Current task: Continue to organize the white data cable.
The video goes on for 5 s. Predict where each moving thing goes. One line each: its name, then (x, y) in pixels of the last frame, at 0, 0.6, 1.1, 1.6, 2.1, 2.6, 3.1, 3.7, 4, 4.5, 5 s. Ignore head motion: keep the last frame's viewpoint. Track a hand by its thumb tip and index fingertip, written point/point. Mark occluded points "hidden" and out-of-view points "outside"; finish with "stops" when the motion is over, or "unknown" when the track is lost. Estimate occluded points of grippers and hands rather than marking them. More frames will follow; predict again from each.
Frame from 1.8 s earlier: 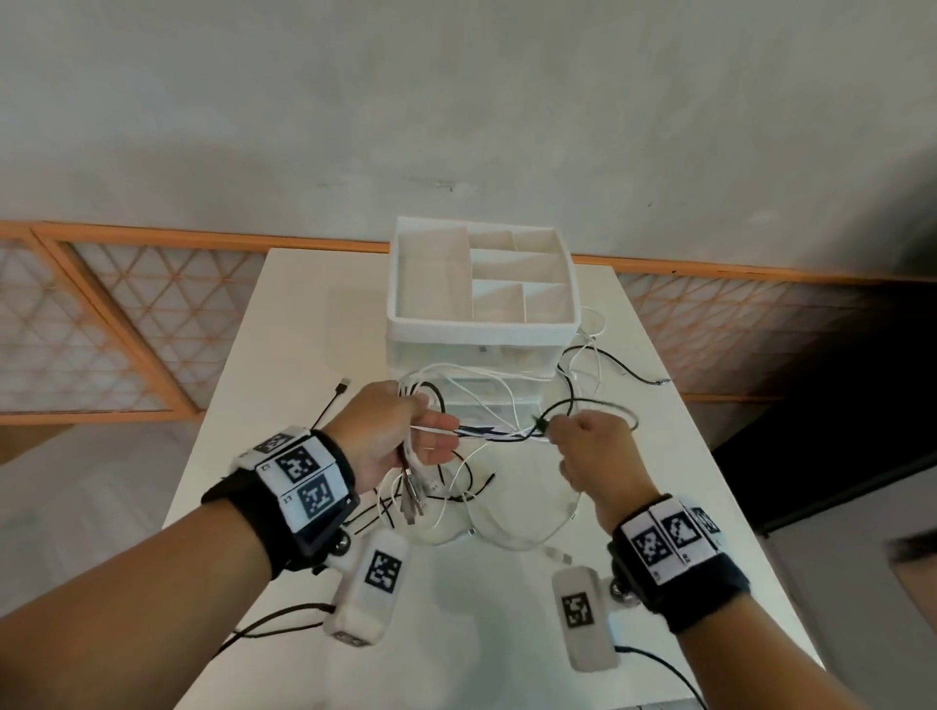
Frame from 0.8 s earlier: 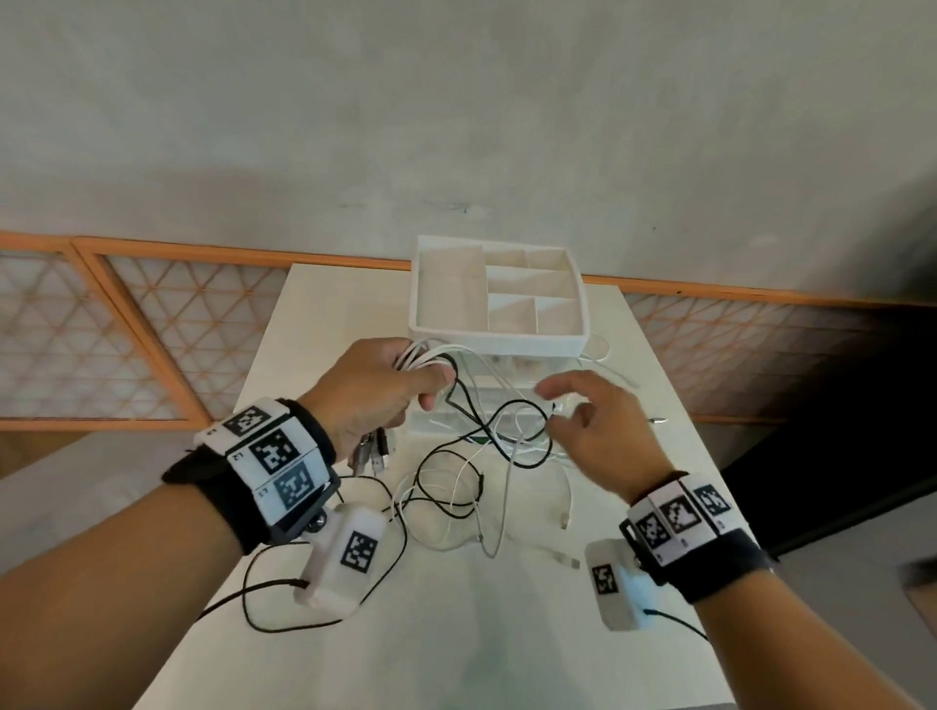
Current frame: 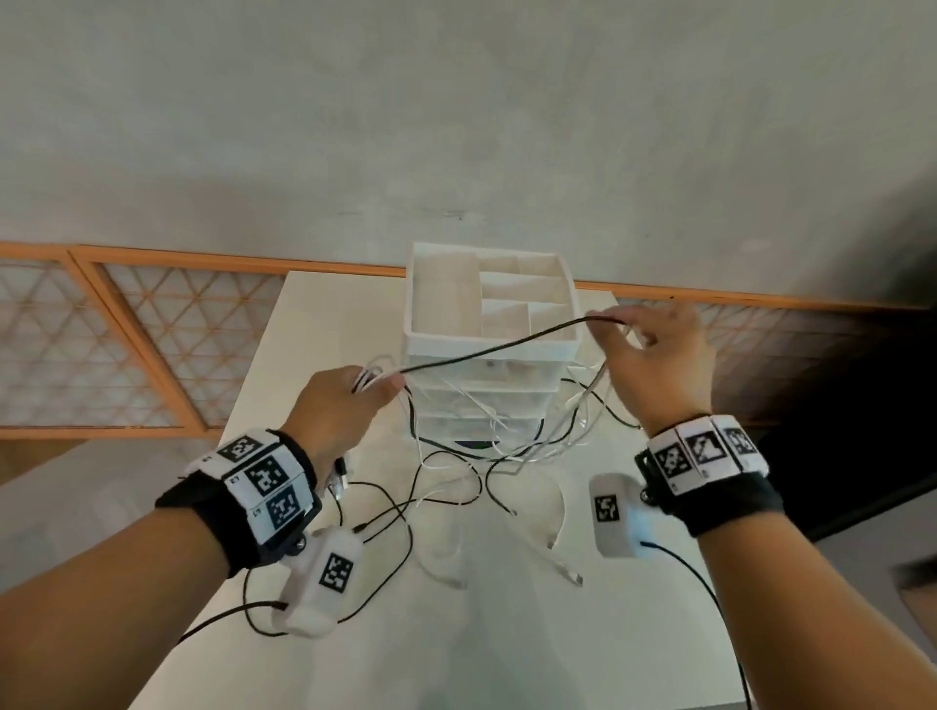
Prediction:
bundle of black and white cables: (432, 388) (423, 365) (426, 376) (426, 380) (473, 414) (444, 380) (511, 339) (428, 464) (432, 434) (437, 450) (435, 439)
thick white data cable: hidden hidden hidden hidden hidden (522, 581) (522, 581) (522, 581) (437, 503) (497, 329) (520, 283)
left hand: (402, 369)/(377, 400) (350, 311)/(350, 345) (369, 339)/(360, 366) (383, 347)/(381, 365) (454, 410)/(446, 414) (416, 352)/(406, 376) (488, 314)/(477, 349) (373, 449)/(349, 473) (402, 420)/(404, 444) (384, 433)/(386, 457) (370, 411)/(368, 441)
right hand: (598, 314)/(600, 314) (594, 344)/(613, 371) (651, 277)/(639, 299) (558, 316)/(555, 367) (659, 273)/(628, 304) (635, 362)/(623, 316) (529, 416)/(549, 428) (457, 530)/(467, 503) (448, 491)/(439, 499) (602, 291)/(582, 288) (603, 308)/(598, 299)

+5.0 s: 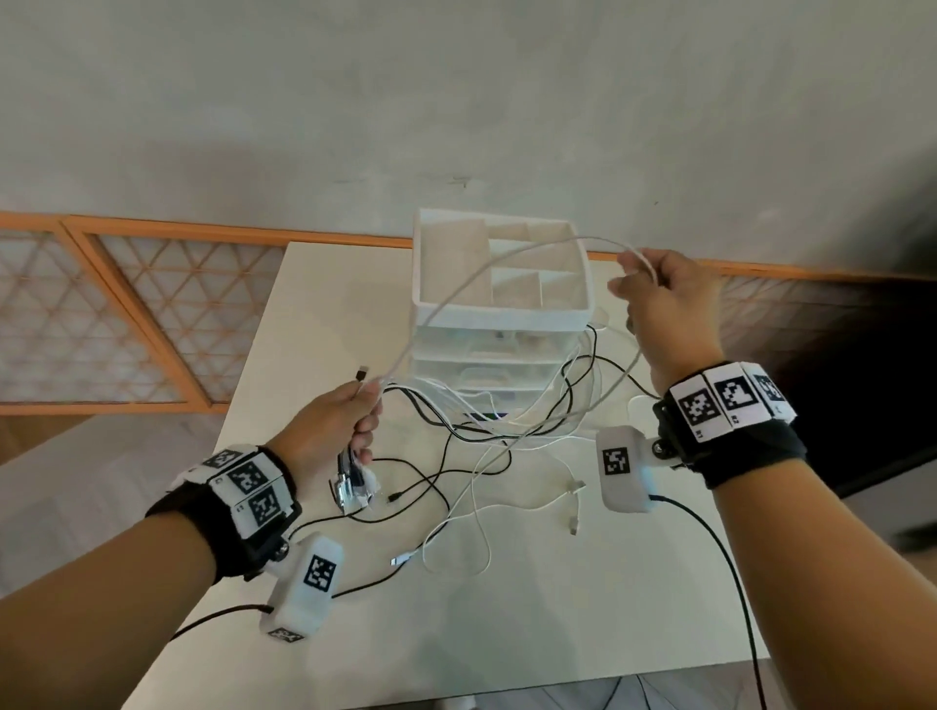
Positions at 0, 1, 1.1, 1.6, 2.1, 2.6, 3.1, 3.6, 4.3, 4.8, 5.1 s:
bundle of black and white cables: (447, 410) (443, 387) (447, 381) (489, 363) (484, 412) (494, 409) (450, 400) (469, 398) (479, 383) (485, 381) (471, 409)
thick white data cable: (542, 244) (570, 238) (551, 254) hidden hidden hidden hidden hidden hidden hidden hidden
thin white data cable: (486, 539) (486, 539) (486, 539) (486, 539) (486, 539) (589, 474) (571, 436) (535, 449) hidden hidden hidden
left hand: (380, 382)/(379, 412) (385, 346)/(369, 381) (387, 338)/(374, 374) (495, 355)/(469, 376) (406, 395)/(405, 434) (433, 399)/(426, 413) (381, 387)/(392, 391) (448, 388)/(442, 409) (478, 367)/(457, 401) (391, 426)/(358, 451) (378, 419)/(361, 447)
right hand: (620, 275)/(616, 264) (653, 133)/(667, 133) (638, 179)/(657, 172) (484, 385)/(485, 319) (575, 432)/(580, 378) (561, 518)/(580, 520) (573, 377)/(567, 374) (518, 372)/(501, 374) (460, 420)/(462, 352) (620, 323)/(609, 314) (580, 409)/(586, 364)

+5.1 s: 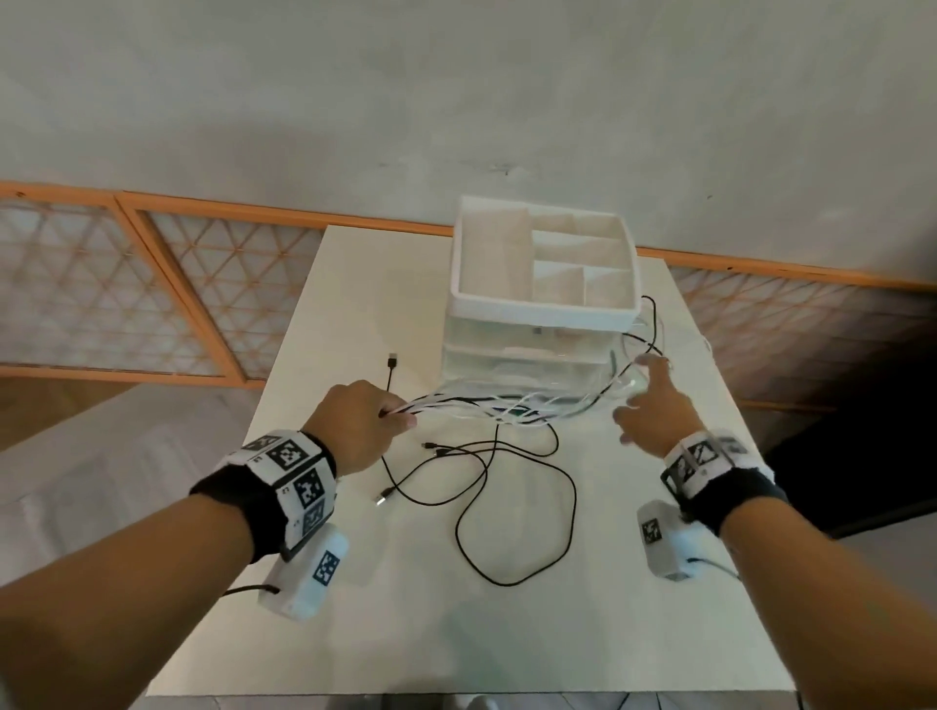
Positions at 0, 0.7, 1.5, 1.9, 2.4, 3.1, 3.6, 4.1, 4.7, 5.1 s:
bundle of black and white cables: (505, 405) (476, 405) (492, 395) (497, 401) (504, 397) (482, 420) (490, 420) (505, 395) (516, 351) (511, 377)
black USB cable: (432, 504) (445, 442) (563, 367) (587, 278) hidden hidden hidden hidden hidden hidden
black USB cable: (509, 584) (509, 584) (509, 584) (509, 584) (509, 584) (509, 584) (463, 617) (502, 458) (644, 419) (585, 331)
left hand: (411, 411)/(393, 437) (436, 406)/(436, 423) (412, 382)/(407, 403) (451, 379)/(434, 406) (506, 400)/(480, 417) (408, 424)/(386, 446) (415, 418)/(419, 441) (482, 374)/(459, 397) (457, 289)/(436, 321) (451, 330)/(425, 354)
right hand: (619, 414)/(628, 366) (442, 446)/(441, 450) (686, 363)/(689, 371) (708, 286)/(700, 286) (485, 434)/(491, 402) (421, 492)/(405, 455) (437, 496)/(426, 504) (554, 423)/(571, 436) (679, 450)/(682, 474) (606, 432)/(627, 393)

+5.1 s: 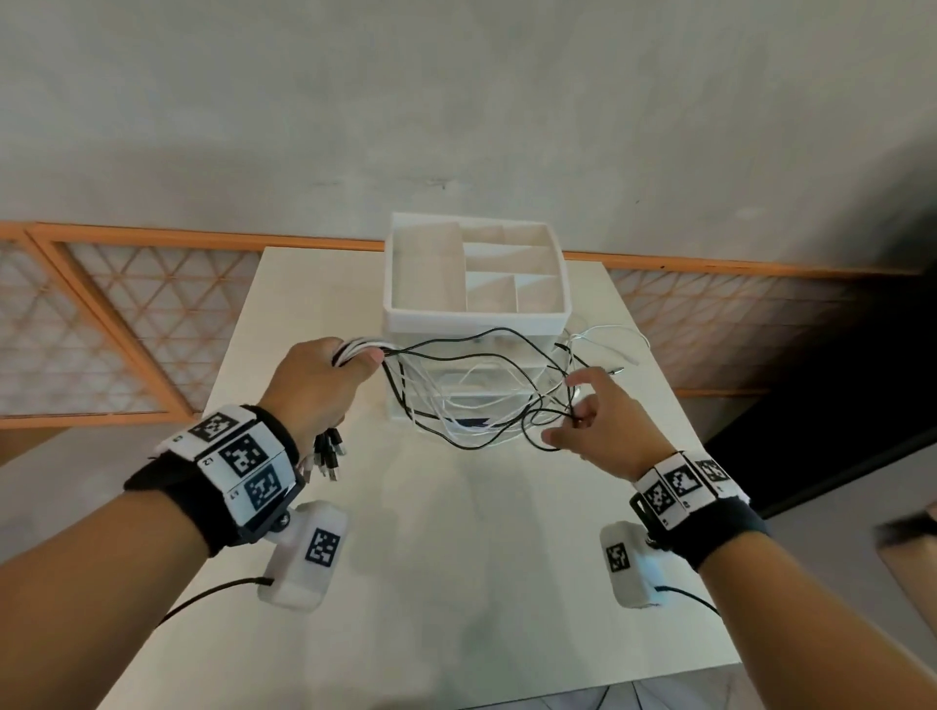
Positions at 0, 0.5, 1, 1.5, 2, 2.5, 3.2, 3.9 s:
bundle of black and white cables: (447, 388) (453, 408) (464, 402) (461, 405) (494, 402) (458, 469) (446, 444) (444, 446)
black USB cable: (512, 337) (520, 275) (514, 449) (515, 504) hidden hidden hidden hidden
left hand: (380, 346)/(355, 372) (480, 424)/(470, 438) (425, 404)/(405, 423) (439, 377)/(414, 411) (405, 406)/(404, 448) (447, 480)/(450, 472) (410, 365)/(462, 430) (454, 381)/(441, 451)
right hand: (544, 433)/(562, 394) (482, 412)/(466, 409) (564, 470)/(561, 475) (517, 425)/(563, 329) (589, 374)/(580, 350) (443, 481)/(431, 434) (431, 466)/(421, 418) (424, 446)/(409, 436)

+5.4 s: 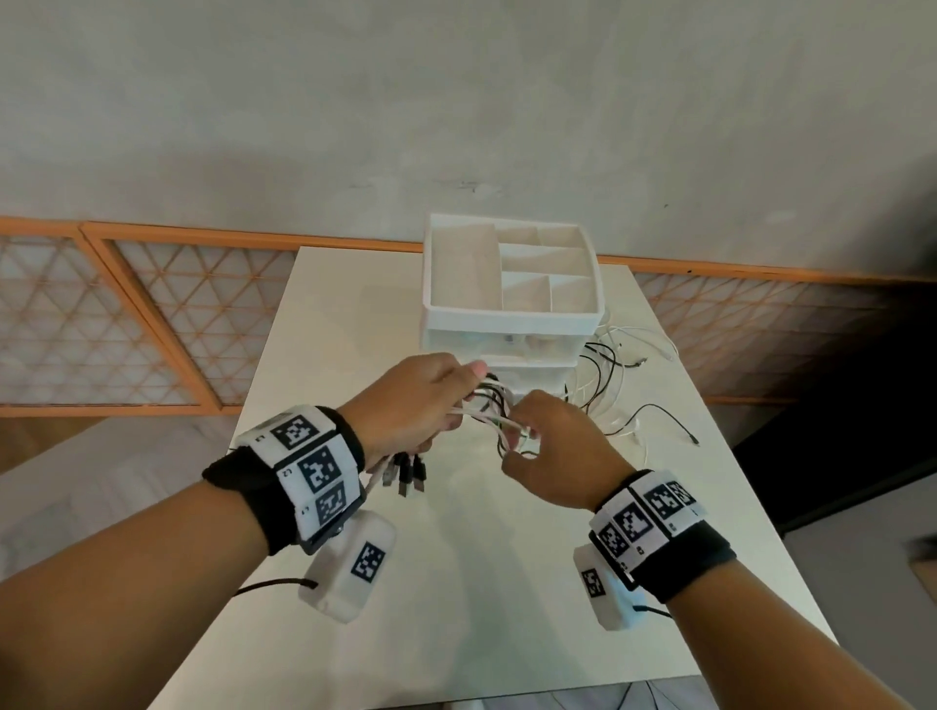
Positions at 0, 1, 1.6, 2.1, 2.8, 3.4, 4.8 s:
bundle of black and white cables: (490, 407) (490, 400) (466, 412) (507, 361) (505, 315) (534, 381) (488, 347)
left hand: (480, 360)/(463, 399) (481, 364)/(472, 403) (451, 357)/(439, 391) (459, 333)/(447, 376) (431, 264)/(430, 301) (439, 380)/(424, 406) (437, 302)/(443, 346)
right hand: (502, 458)/(509, 448) (501, 396)/(502, 388) (478, 429)/(491, 427) (596, 306)/(617, 334) (677, 248)/(656, 295) (697, 212)/(665, 224) (541, 371)/(529, 374)

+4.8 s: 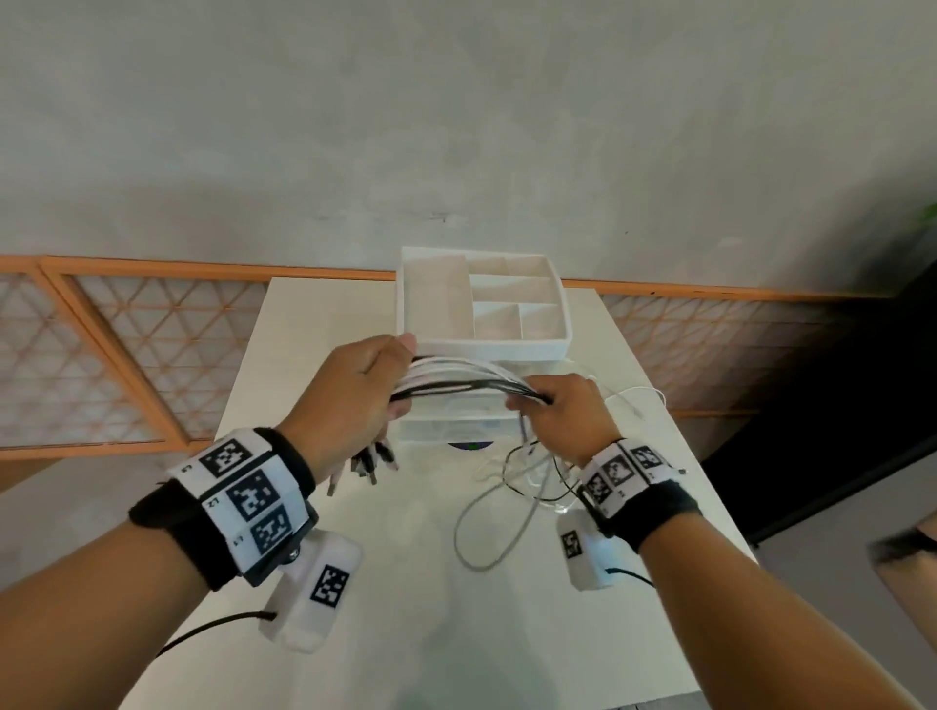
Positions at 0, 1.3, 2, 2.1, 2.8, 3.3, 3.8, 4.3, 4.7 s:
bundle of black and white cables: (461, 378) (464, 366) (435, 372) (430, 369) (440, 391) (445, 385) (450, 364) (448, 341) (461, 332)
left hand: (409, 337)/(417, 380) (397, 320)/(394, 351) (376, 303)/(354, 354) (374, 293)/(343, 346) (383, 331)/(357, 382) (389, 303)/(352, 357) (413, 303)/(397, 363) (380, 246)/(347, 299) (385, 273)/(372, 330)
right hand: (514, 398)/(503, 401) (532, 401)/(548, 432) (547, 448)/(559, 425) (568, 504)/(560, 431) (585, 319)/(565, 306) (603, 445)/(604, 449) (474, 373)/(498, 395) (537, 494)/(564, 500) (604, 397)/(616, 391)

